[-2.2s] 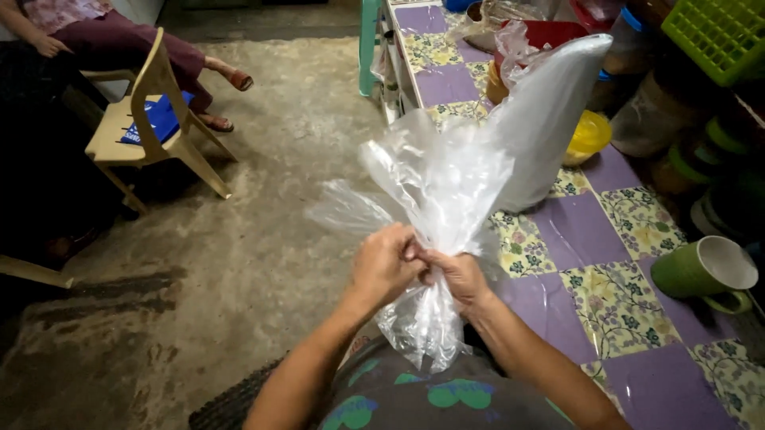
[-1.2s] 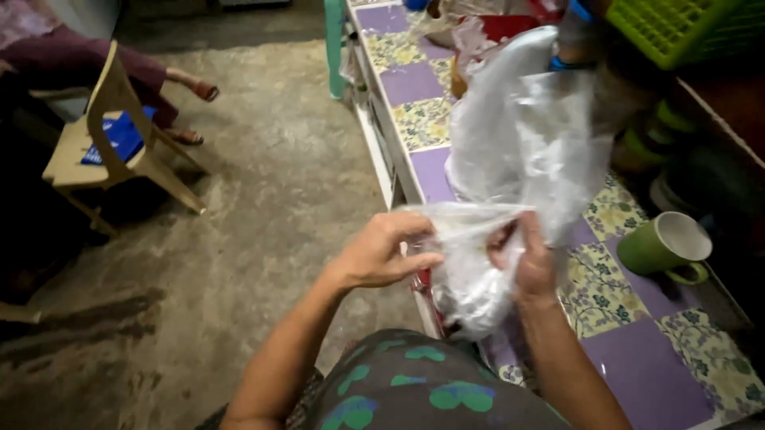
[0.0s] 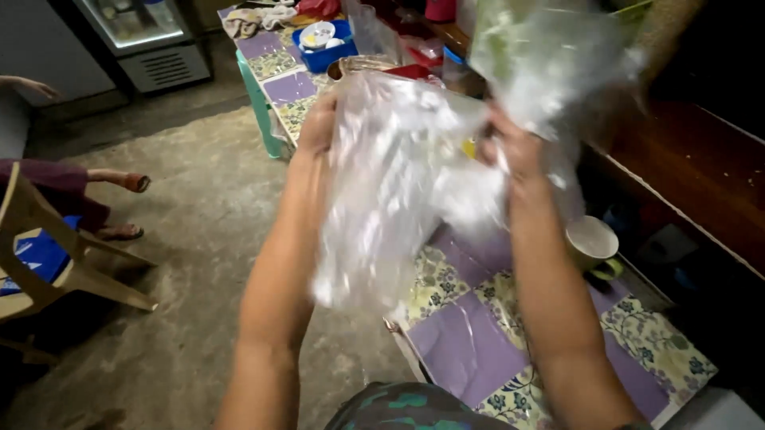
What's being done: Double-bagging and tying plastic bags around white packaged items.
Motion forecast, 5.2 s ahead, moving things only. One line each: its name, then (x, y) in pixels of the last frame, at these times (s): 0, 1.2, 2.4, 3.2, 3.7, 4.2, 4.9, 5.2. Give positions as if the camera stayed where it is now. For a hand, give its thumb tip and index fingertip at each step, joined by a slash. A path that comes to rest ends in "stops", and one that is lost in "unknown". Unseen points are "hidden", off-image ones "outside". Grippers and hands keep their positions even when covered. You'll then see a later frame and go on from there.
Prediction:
bunch of clear plastic bags: (532, 107) (496, 167) (482, 209) (489, 211) (488, 213) (482, 194) (485, 184) (487, 190)
clear plastic bag: (382, 179) (407, 112) (410, 152) (406, 171) (411, 172) (407, 168) (414, 169) (414, 173)
left hand: (378, 82)/(396, 78) (370, 161)/(369, 163) (376, 204)/(382, 202) (385, 226)/(379, 223) (378, 217)/(376, 214) (377, 210)/(379, 206) (382, 194)/(382, 195) (390, 204)/(387, 204)
right hand: (496, 112)/(485, 129) (450, 165)/(455, 183) (454, 201)/(440, 210) (446, 229)/(452, 244) (444, 235)/(452, 243) (448, 201)/(449, 214) (447, 191)/(446, 194) (442, 197)/(438, 198)

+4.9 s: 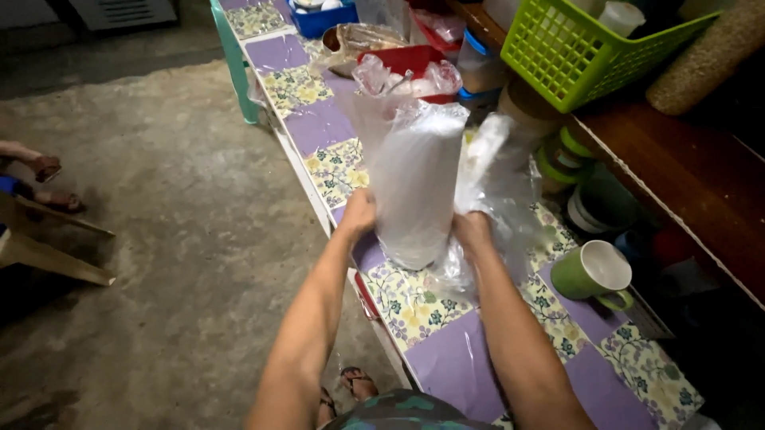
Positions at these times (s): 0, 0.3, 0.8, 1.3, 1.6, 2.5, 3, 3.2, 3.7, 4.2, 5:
bunch of clear plastic bags: (493, 203) (493, 209) (503, 192) (492, 195) (492, 202) (448, 258) (343, 296) (345, 322) (325, 356) (326, 365) (358, 329)
tall white plastic-wrapped bundle: (421, 188) (421, 188) (421, 188) (426, 188) (424, 192) outside stops
clear plastic bag: hidden hidden hidden hidden hidden (323, 342) (251, 424) (257, 429) (208, 424) (235, 408) (261, 402)
left hand: (375, 202)/(374, 202) (381, 210)/(378, 209) (347, 161)/(344, 151) (435, 192)/(412, 139) (424, 197)/(406, 162) (251, 397)/(235, 286) outside outside outside/(103, 424) outside (195, 425)/(173, 398)
right hand: (449, 207)/(447, 209) (442, 211)/(437, 211) (464, 200)/(462, 203) (457, 204)/(448, 210) (447, 214)/(439, 222) (435, 322)/(411, 325) (358, 353)/(348, 361) (354, 369)/(341, 388) (334, 416)/(330, 419) (306, 370)/(292, 402) (329, 349)/(325, 362)

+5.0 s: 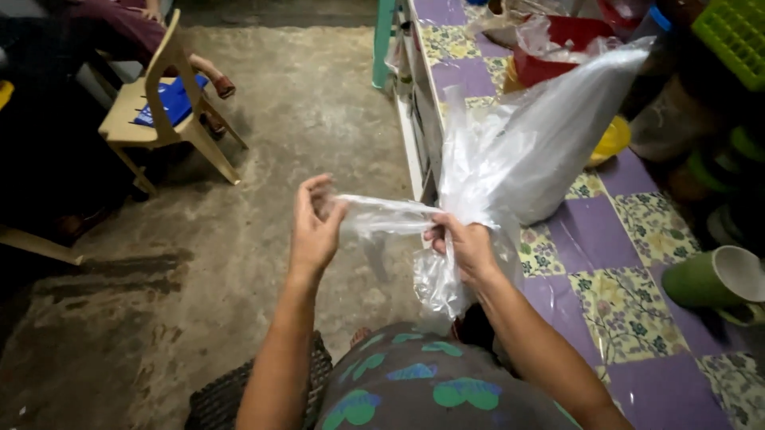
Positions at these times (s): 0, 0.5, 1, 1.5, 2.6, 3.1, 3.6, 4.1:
bunch of clear plastic bags: (469, 209) (517, 214) (559, 197) outside outside (690, 114) (620, 215) (613, 201)
clear plastic bag: (385, 225) (425, 231) (467, 257) (559, 250) (609, 202) (562, 135) (534, 141) (533, 136)
left hand: (349, 206)/(339, 186) (400, 227)/(399, 219) (451, 251)/(460, 243) (533, 224)/(518, 196) (572, 116)/(566, 124) (517, 104)/(520, 107) (490, 173)/(490, 173) (486, 169)/(486, 168)
right hand: (440, 216)/(432, 227) (508, 224)/(494, 226) (529, 234)/(524, 217) (661, 264)/(639, 246) outside/(761, 138) (621, 120)/(613, 129) (563, 203)/(567, 203) (571, 204)/(569, 206)

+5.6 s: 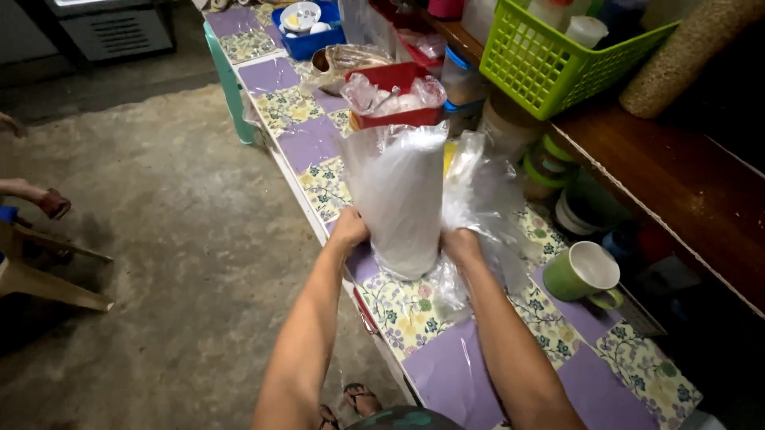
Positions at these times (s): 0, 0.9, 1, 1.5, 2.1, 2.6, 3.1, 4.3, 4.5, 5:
bunch of clear plastic bags: (480, 215) (481, 198) (481, 204) (481, 208) (487, 210) (499, 212) (491, 217) (352, 349) (361, 345) (331, 335)
tall white plastic-wrapped bundle: (404, 201) (404, 201) (404, 201) (404, 201) (404, 201) (404, 201) (409, 203) (414, 221) stops
clear plastic bag: (397, 191) (402, 176) (404, 180) (405, 184) (406, 187) (405, 187) (406, 199) hidden hidden hidden
clear plastic bag: hidden hidden hidden hidden hidden hidden hidden (218, 422) outside outside
left hand: (377, 216)/(378, 216) (397, 189)/(399, 178) (397, 186)/(399, 176) (388, 197)/(394, 190) (385, 201)/(386, 198) (383, 193)/(349, 136) (375, 244)/(377, 196) (110, 415)/(128, 428) outside outside
right hand: (439, 225)/(439, 234) (439, 223)/(441, 230) (440, 222)/(442, 231) (443, 210)/(439, 208) (440, 221)/(442, 222) (458, 220)/(452, 221) (424, 242)/(422, 244) (339, 402)/(327, 392) (331, 389)/(317, 385) (305, 394)/(300, 390)

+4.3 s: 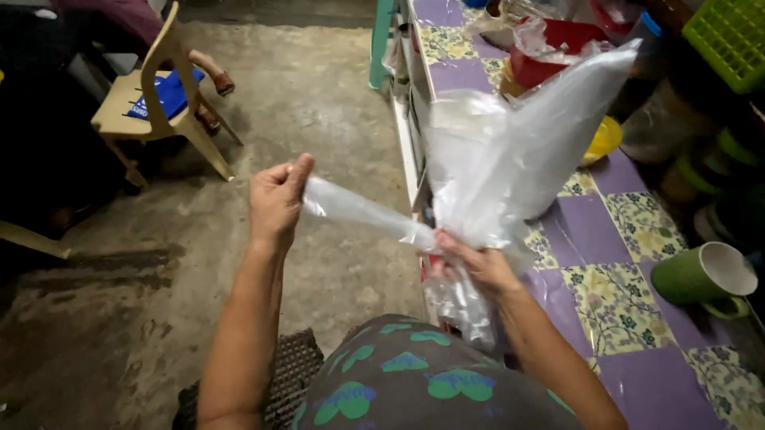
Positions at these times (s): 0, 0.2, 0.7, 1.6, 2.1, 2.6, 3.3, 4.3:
bunch of clear plastic bags: (469, 209) (478, 208) (452, 196) (438, 212) (462, 199) (498, 204) outside (659, 109)
clear plastic bag: (361, 211) (361, 223) (388, 248) (389, 259) (378, 213) (426, 226) (596, 257) (542, 130)
left hand: (309, 164)/(311, 182) (314, 171)/(308, 179) (369, 213)/(360, 218) (387, 219)/(382, 218) (340, 187)/(338, 186) (411, 235)/(407, 224) (547, 242)/(545, 215) (514, 99)/(520, 102)
right hand: (444, 243)/(433, 237) (442, 229)/(427, 229) (417, 232)/(410, 231) (396, 235)/(394, 234) (424, 217)/(423, 223) (468, 206)/(463, 190) (692, 254)/(688, 250) (614, 125)/(606, 133)

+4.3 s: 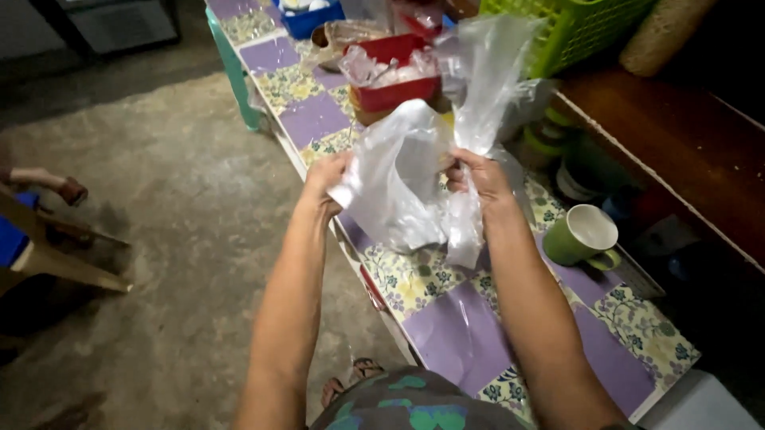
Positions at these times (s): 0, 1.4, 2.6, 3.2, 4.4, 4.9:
bunch of clear plastic bags: (484, 125) (484, 212) (484, 222) (488, 204) (474, 191) (481, 187)
tall white plastic-wrapped bundle: (406, 179) (406, 179) (406, 179) (406, 179) (406, 179) (405, 163)
clear plastic bag: (394, 173) (418, 152) (406, 176) (415, 168) (401, 159) (395, 157)
left hand: (356, 152)/(364, 153) (361, 210)/(359, 212) (361, 229)/(359, 224) (368, 193)/(369, 196) (364, 195)/(362, 185) (398, 231)/(372, 193)
right hand: (454, 150)/(451, 158) (445, 215)/(451, 224) (436, 233)/(438, 245) (441, 196)/(440, 198) (440, 198)/(439, 211) (420, 215)/(424, 215)

